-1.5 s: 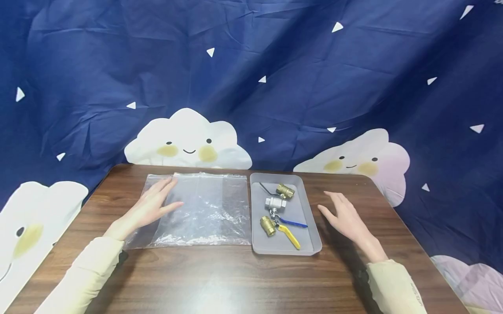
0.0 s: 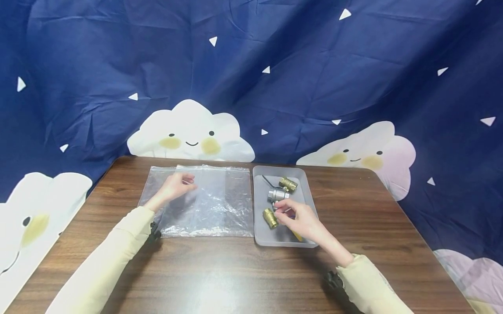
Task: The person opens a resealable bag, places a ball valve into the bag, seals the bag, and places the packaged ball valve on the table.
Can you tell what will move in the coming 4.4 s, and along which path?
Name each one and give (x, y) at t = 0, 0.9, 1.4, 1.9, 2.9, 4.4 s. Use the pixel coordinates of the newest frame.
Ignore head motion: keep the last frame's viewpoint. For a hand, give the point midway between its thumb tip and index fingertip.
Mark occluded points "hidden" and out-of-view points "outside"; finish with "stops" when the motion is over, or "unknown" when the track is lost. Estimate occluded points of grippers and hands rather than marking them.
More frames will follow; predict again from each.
clear resealable plastic bag: (224, 201) (224, 201) (222, 205) (217, 210) (207, 223) (208, 230)
left hand: (201, 182) (206, 183) (205, 186) (198, 192) (189, 200) (191, 195)
right hand: (281, 211) (269, 214) (261, 217) (252, 223) (242, 254) (244, 262)

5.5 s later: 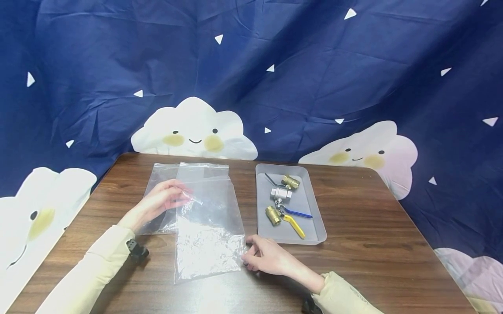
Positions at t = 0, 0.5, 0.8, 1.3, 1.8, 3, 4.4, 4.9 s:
clear resealable plastic bag: (209, 227) (207, 228) (212, 226) (223, 225) (234, 226) (242, 239) (251, 247) (251, 248)
left hand: (191, 189) (194, 186) (198, 182) (205, 177) (214, 176) (226, 191) (237, 209) (244, 211)
right hand: (249, 249) (250, 255) (255, 256) (262, 258) (273, 257) (282, 231) (290, 216) (288, 218)

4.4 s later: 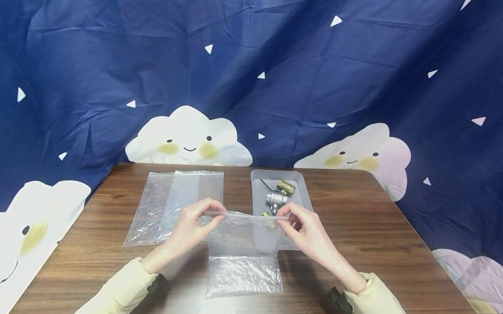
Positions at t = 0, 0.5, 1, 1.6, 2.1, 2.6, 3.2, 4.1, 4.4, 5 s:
left hand: (230, 215) (237, 217) (237, 217) (239, 218) (243, 217) (243, 219) (244, 221) (253, 226) (253, 227) (257, 229)
right hand: (283, 221) (281, 223) (276, 224) (276, 221) (274, 221) (268, 221) (268, 222) (265, 225) (265, 225) (266, 230)

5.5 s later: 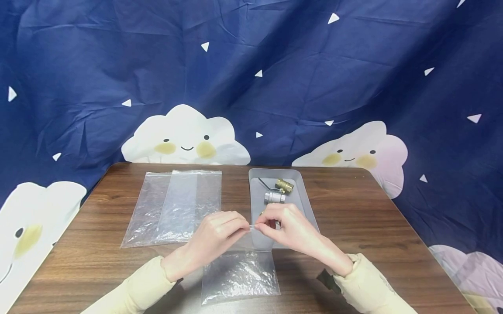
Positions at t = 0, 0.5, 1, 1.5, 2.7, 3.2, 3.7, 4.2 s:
clear resealable plastic bag: (239, 256) (240, 257) (241, 260) (242, 260) (246, 263) (247, 263) stops
left hand: (255, 228) (255, 229) (255, 228) (252, 225) (251, 226) (248, 223) (249, 226) (242, 224)

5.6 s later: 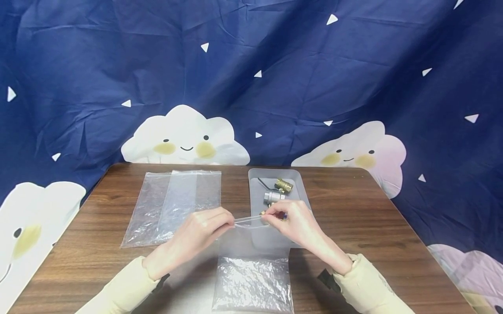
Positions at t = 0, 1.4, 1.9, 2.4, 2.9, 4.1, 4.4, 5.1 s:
right hand: (269, 218) (268, 220) (266, 223) (268, 224) (268, 223) (271, 231) stops

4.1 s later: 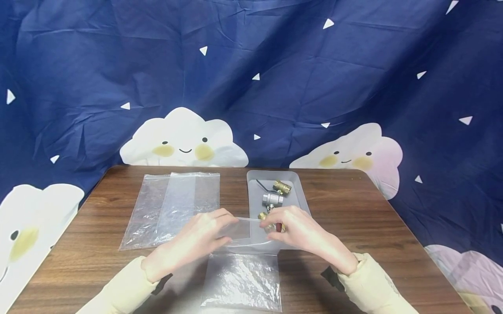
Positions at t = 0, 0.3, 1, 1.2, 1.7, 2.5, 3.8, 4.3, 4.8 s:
left hand: (241, 230) (241, 231) (237, 232) (236, 234) (235, 235) (237, 238) stops
right hand: (269, 231) (271, 232) (272, 233) (272, 230) (283, 216) (282, 217) (278, 222) stops

